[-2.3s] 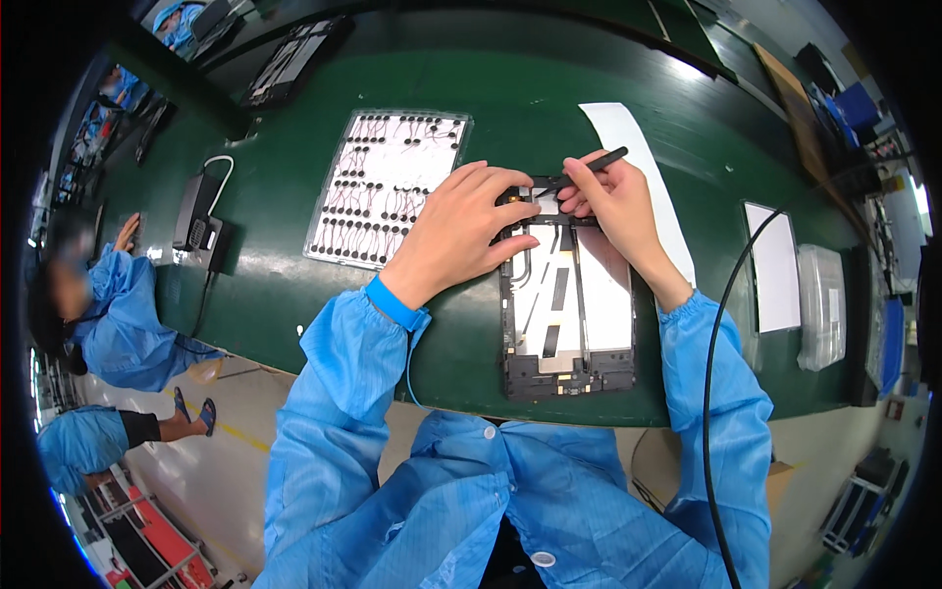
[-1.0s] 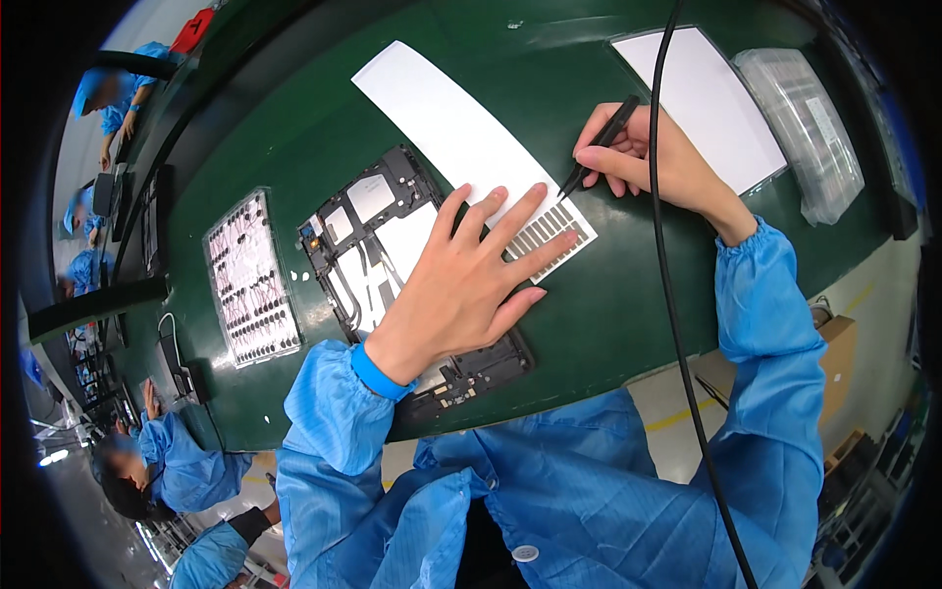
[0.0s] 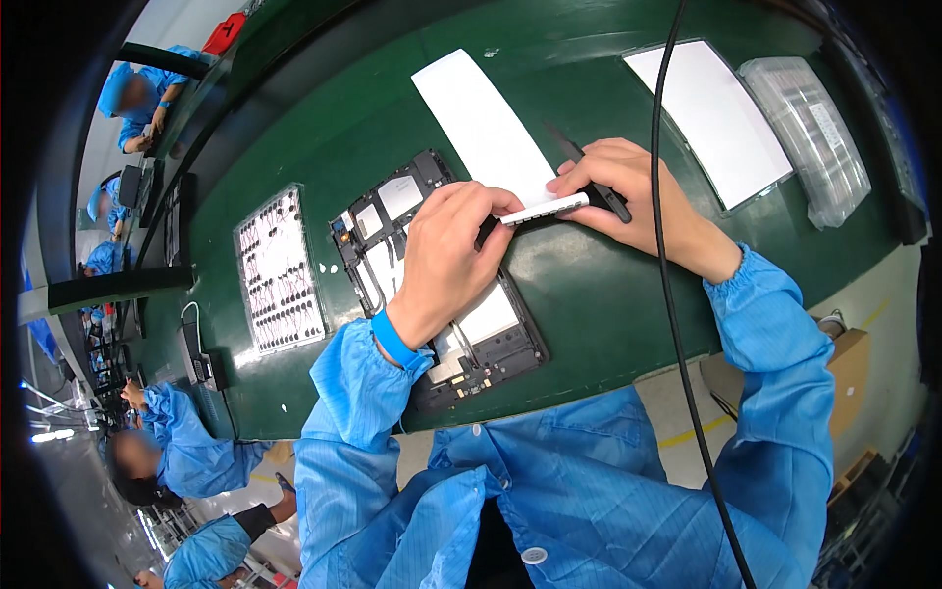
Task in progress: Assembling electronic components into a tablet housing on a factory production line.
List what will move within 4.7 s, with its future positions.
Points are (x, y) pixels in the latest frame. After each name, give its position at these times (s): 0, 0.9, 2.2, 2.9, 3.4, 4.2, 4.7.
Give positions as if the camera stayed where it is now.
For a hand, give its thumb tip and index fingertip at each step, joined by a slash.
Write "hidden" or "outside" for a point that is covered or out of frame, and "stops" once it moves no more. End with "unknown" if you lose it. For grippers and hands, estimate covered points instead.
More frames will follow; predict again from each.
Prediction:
black tweezers: (589, 172) (617, 135) (474, 98) (465, 125) (489, 96) (301, 204) (308, 195)
small gray adhesive pad: hidden hidden (441, 152) (433, 173) hidden hidden hidden
left hand: (510, 218)/(510, 203) (529, 236)/(519, 181) (449, 233)/(427, 198) (421, 224)/(412, 193) (435, 224)/(425, 190) (266, 232)/(269, 231) (279, 226)/(287, 223)
right hand: (571, 213)/(571, 192) (600, 125)/(583, 132) (460, 94)/(471, 105) (446, 125)/(457, 130) (471, 101)/(474, 101) (290, 218)/(282, 209) (288, 215)/(292, 207)

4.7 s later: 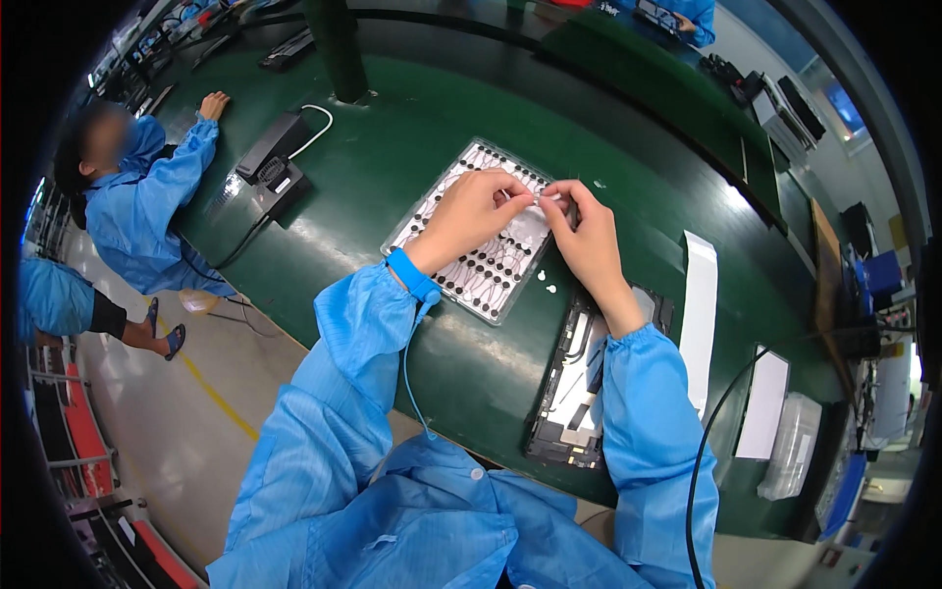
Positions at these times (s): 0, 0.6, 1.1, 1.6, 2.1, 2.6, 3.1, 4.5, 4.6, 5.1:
black tweezers: (571, 212) (560, 202) (569, 206) (689, 324) (686, 318) (683, 317) (685, 318) hidden hidden hidden
small round wired component: (534, 199) (525, 209) (530, 198) (664, 320) (645, 319) (649, 322) (651, 321) hidden hidden hidden
left hand: (528, 196)/(524, 197) (517, 197)/(515, 203) (519, 188)/(516, 191) (652, 319)/(652, 313) (641, 318)/(638, 312) (644, 328)/(639, 324) (643, 318)/(639, 310) (597, 394)/(608, 397) (598, 400)/(609, 403) (597, 407)/(608, 409)
right hand: (542, 200)/(544, 197) (530, 212)/(534, 202) (539, 206)/(543, 192) (664, 319)/(661, 319) (654, 319)/(673, 313) (651, 321)/(667, 314) (654, 327)/(674, 319) (642, 86)/(646, 68) (638, 87)/(635, 64) (658, 102)/(652, 74)

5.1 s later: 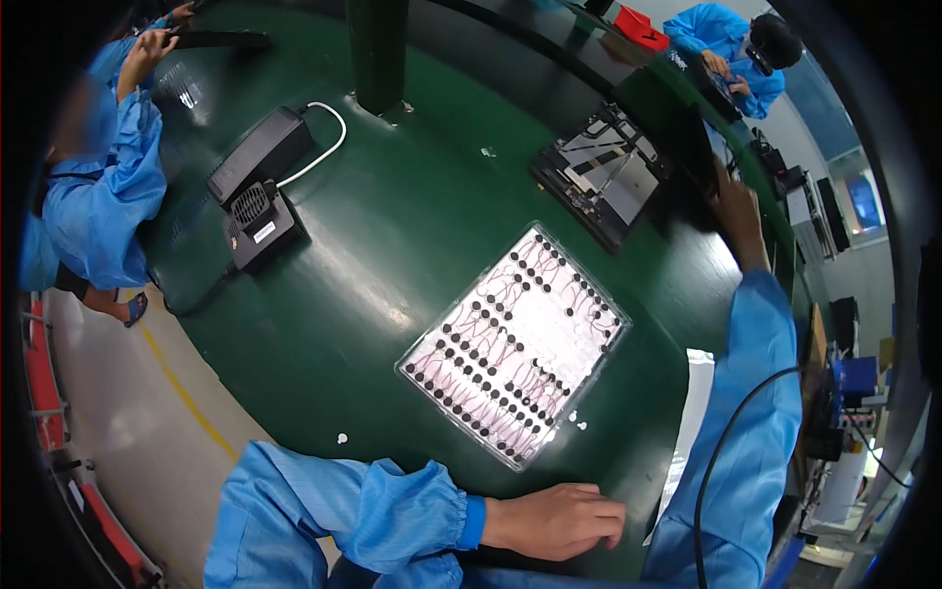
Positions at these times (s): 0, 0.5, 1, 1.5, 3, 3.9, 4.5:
black tweezers: hidden hidden hidden (696, 465) (708, 497) (684, 408) (681, 406)
open black tablet housing: (718, 150) (717, 295) (647, 509) (603, 460) (611, 492) stops
small gray adhesive pad: hidden hidden hidden hidden (678, 489) (631, 396) hidden
left hand: (593, 536)/(603, 542) (605, 516)/(614, 518) (621, 464)/(633, 465) (575, 467)/(595, 398) (638, 525)/(670, 509) (609, 454)/(655, 402) (608, 448)/(629, 426)
right hand: (711, 191)/(715, 161) (758, 219)/(768, 200) (744, 472)/(753, 457) (692, 459)/(699, 445) (708, 491)/(702, 482) (681, 400)/(673, 396) (672, 401)/(666, 396)

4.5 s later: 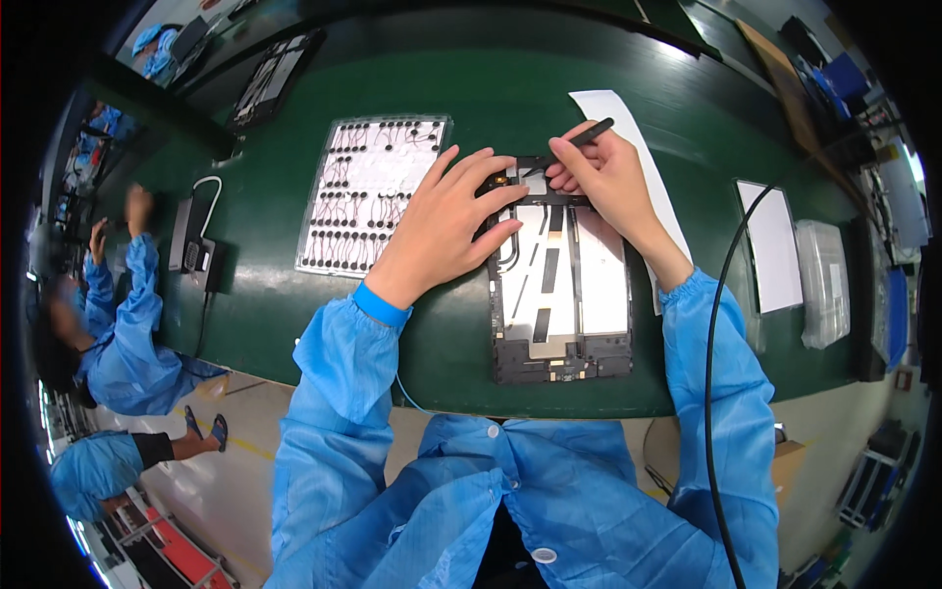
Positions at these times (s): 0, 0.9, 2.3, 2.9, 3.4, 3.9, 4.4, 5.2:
black tweezers: (574, 143) (708, 246) (621, 153) (650, 142) (595, 134) (401, 186) (428, 111) (413, 121)
small round wired component: hidden hidden hidden hidden hidden (349, 154) (390, 146) (380, 153)
left hand: (516, 222)/(521, 190) (645, 335)/(671, 307) (563, 204)/(573, 186) (574, 207)/(582, 185) (389, 192)/(387, 180) (341, 156)/(343, 152) (379, 157)/(373, 150) (375, 163)/(389, 157)
right hand: (553, 143)/(555, 147) (704, 242)/(697, 242) (611, 146)/(606, 154) (639, 140)/(636, 130) (574, 145)/(556, 136) (406, 217)/(393, 204) (394, 131)/(405, 111) (382, 142)/(388, 127)

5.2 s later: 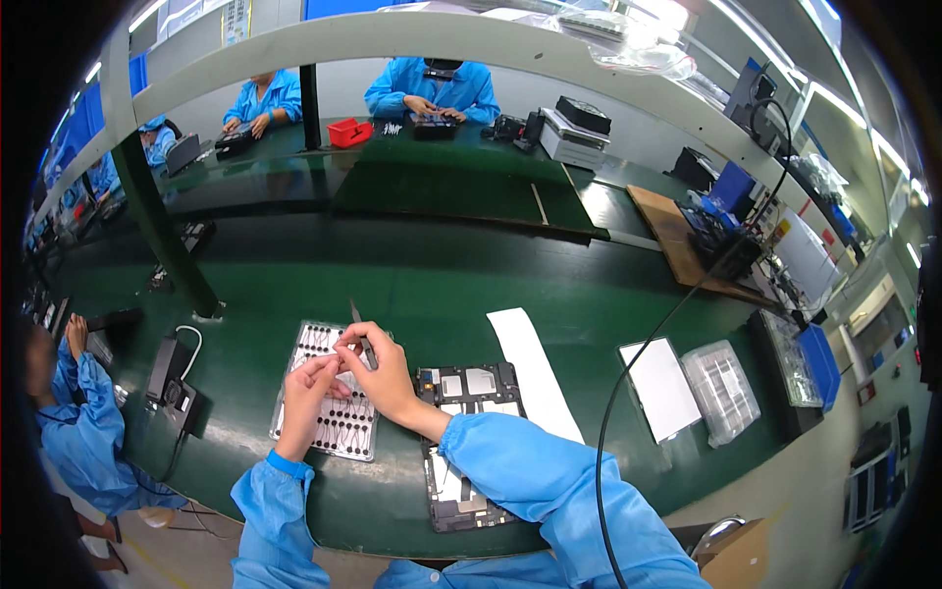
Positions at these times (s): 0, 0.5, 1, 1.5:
left hand: (332, 362)/(342, 357) (334, 368)/(334, 362) (330, 369)/(332, 363) (337, 382)/(331, 374)

